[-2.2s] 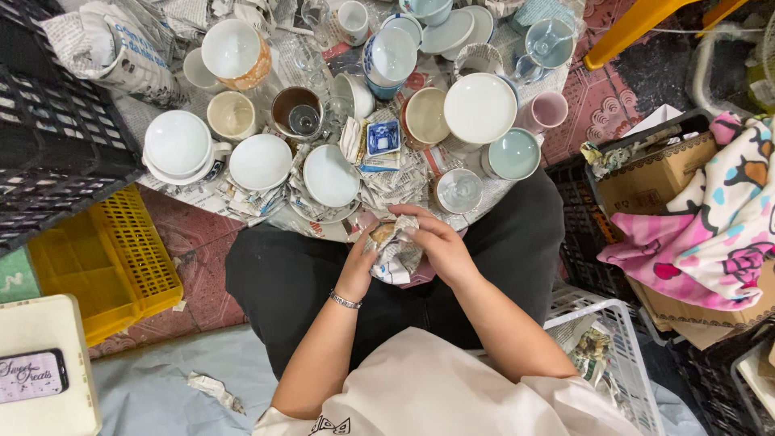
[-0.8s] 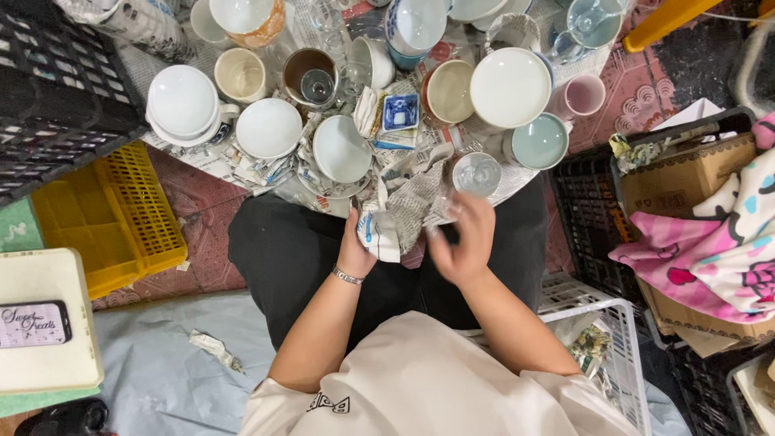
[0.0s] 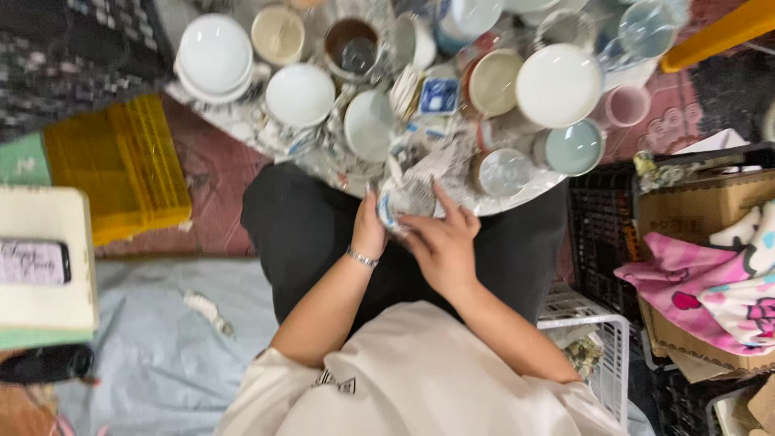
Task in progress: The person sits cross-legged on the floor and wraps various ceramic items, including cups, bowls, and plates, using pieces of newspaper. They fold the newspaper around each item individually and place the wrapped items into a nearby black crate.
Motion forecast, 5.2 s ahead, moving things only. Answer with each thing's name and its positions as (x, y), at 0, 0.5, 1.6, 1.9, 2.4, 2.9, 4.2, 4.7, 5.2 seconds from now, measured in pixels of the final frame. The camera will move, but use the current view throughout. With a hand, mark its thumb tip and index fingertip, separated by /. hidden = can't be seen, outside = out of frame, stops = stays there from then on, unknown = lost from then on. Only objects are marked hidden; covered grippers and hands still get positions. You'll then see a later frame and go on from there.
orange patterned ceramic cup: hidden hidden (399, 190) (401, 191) (401, 192) (416, 215) (418, 214) (465, 138) outside
newspaper sheet with blue headline: (409, 196) (405, 199) (407, 173) (407, 174) (406, 160) (410, 178) (407, 245) (411, 209) (421, 218)
left hand: (368, 191)/(395, 187) (368, 190)/(393, 181) (366, 185)/(393, 178) (368, 186)/(392, 181) (365, 192)/(386, 178) (386, 191)/(414, 185) (389, 201)/(403, 207) (381, 195)/(398, 181) (388, 204)/(404, 194)
right hand: (406, 237)/(403, 219) (407, 231)/(424, 211) (391, 250)/(397, 223) (399, 237)/(411, 211) (400, 250)/(397, 236) (437, 205)/(434, 190) (435, 204)/(417, 183) (493, 115)/(478, 81) outside

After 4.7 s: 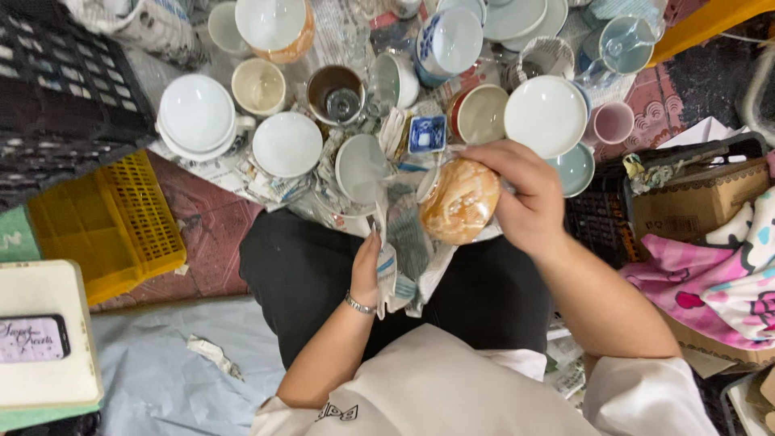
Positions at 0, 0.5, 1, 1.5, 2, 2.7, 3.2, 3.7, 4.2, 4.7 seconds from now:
orange patterned ceramic cup: (459, 201) outside outside hidden hidden hidden hidden hidden hidden hidden
newspaper sheet with blue headline: (407, 248) (417, 254) (419, 248) (371, 299) (308, 330) (289, 317) (327, 318) (315, 308) (318, 305) (323, 302)
left hand: (377, 238)/(392, 221) (383, 243)/(398, 230) (384, 241)/(398, 229) (347, 274)/(366, 260) (261, 342)/(241, 330) (326, 378)/(328, 351) (303, 360)/(293, 338) (250, 336)/(259, 348) (244, 330)/(257, 335) (329, 328)/(309, 308)
right hand: (483, 176)/(466, 149) outside outside (391, 352)/(371, 315) (356, 343)/(330, 317) (383, 309)/(348, 304) (368, 300)/(369, 297) (372, 298)/(373, 304) (364, 284)/(376, 300) (364, 277)/(365, 292)

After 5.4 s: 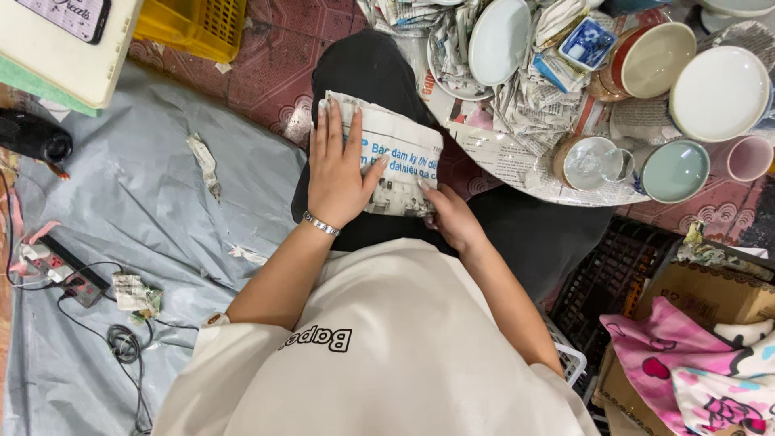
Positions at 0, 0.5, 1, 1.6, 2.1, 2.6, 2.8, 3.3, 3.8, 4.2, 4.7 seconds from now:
newspaper sheet with blue headline: (383, 157) (396, 151) (396, 155) (395, 164) (396, 143) (375, 141) (374, 139) (373, 139) (377, 144) (370, 159) (375, 182)
left hand: (386, 160)/(356, 110) (375, 156)/(351, 111) (383, 174)/(358, 127) (403, 186)/(379, 133) (410, 190)/(406, 148) (393, 204)/(380, 147) (380, 214)/(347, 137) (388, 194)/(394, 147) (388, 188)/(388, 133) (374, 229)/(373, 161) (379, 209)/(371, 192)
right hand: (427, 188)/(420, 190) (445, 181)/(460, 165) (449, 184)/(468, 155) (439, 194)/(435, 189) (449, 186)/(462, 155) (393, 203)/(378, 159) (385, 206)/(361, 174) (350, 235)/(358, 184) (397, 226)/(379, 213) (403, 189)/(378, 176) (396, 181)/(398, 171)

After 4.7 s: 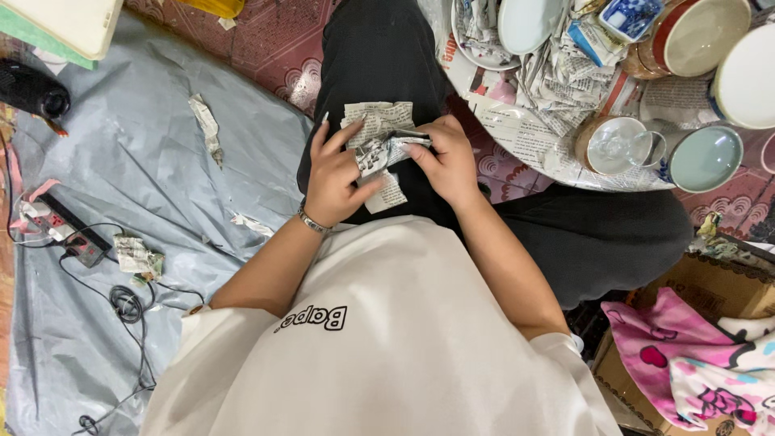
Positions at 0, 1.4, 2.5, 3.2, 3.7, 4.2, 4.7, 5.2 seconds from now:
newspaper sheet with blue headline: (383, 150) (414, 153) (388, 158) (394, 135) (393, 131) (420, 135) (446, 23) outside
small pale ceramic plate: (528, 21) (528, 21) (528, 21) (528, 21) (528, 21) (528, 21) (528, 21) (500, 41)
left hand: (387, 179)/(379, 161) (412, 194)/(391, 145) (355, 173)/(379, 161) (380, 200)/(388, 154) (375, 127)/(360, 123) (402, 142)/(363, 78) (417, 36)/(426, 14) outside/(487, 0)
right hand: (405, 150)/(408, 139) (430, 157)/(436, 153) (431, 148)/(410, 134) (420, 150)/(418, 142) (414, 132)/(432, 127) (447, 154)/(441, 153) (487, 134)/(495, 116) (480, 66)/(517, 28)

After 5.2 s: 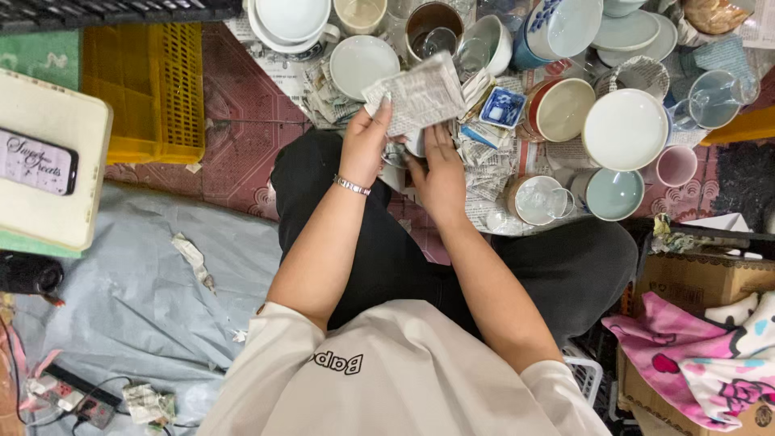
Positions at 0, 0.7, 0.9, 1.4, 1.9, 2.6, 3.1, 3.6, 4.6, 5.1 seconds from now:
newspaper sheet with blue headline: (418, 94) (415, 92) (415, 91) (393, 105) (396, 97) hidden hidden hidden hidden hidden
small pale ceramic plate: (418, 139) (461, 120) (458, 139) (423, 109) (425, 104) (429, 110) stops
left hand: (385, 108)/(399, 106) (388, 101)/(386, 105) (389, 101)/(385, 103) (397, 115)/(390, 112) (399, 114)/(394, 114) (402, 117)/(393, 93) (404, 116)/(418, 119) (415, 122)/(420, 130) (414, 115)/(421, 112) (414, 122)/(421, 117)
right hand: (410, 158)/(429, 124) (452, 154)/(449, 151) (447, 174)/(446, 164) (422, 150)/(420, 118) (429, 145)/(425, 113) (425, 164)/(424, 121) (534, 125)/(531, 95) outside outside outside

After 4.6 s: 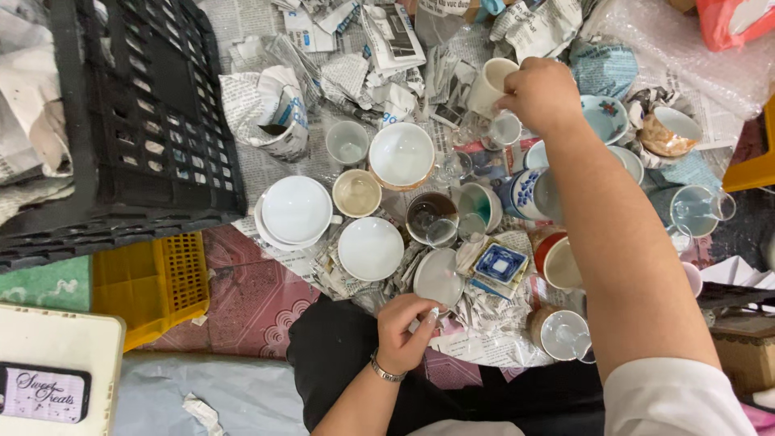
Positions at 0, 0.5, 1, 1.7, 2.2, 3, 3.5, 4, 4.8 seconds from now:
round newspaper-wrapped bundle: (540, 98) (540, 98) (546, 90) (562, 329) (479, 394) (479, 400) (476, 387) (479, 383) (492, 385)
left hand: (433, 314)/(439, 308) (434, 319)/(440, 312) (431, 314)/(438, 309) (436, 359)/(446, 319) (455, 411)/(455, 341) (437, 387)/(465, 342) (437, 347)/(462, 334) (438, 345)/(458, 331) (459, 357)/(481, 348)
right hand: (496, 108)/(511, 95) (532, 97)/(535, 80) (542, 120)/(550, 105) (573, 368)/(575, 359) (488, 425)/(498, 405) (507, 417)/(507, 416) (502, 416)/(506, 384) (511, 404)/(508, 368) (540, 381)/(535, 356)

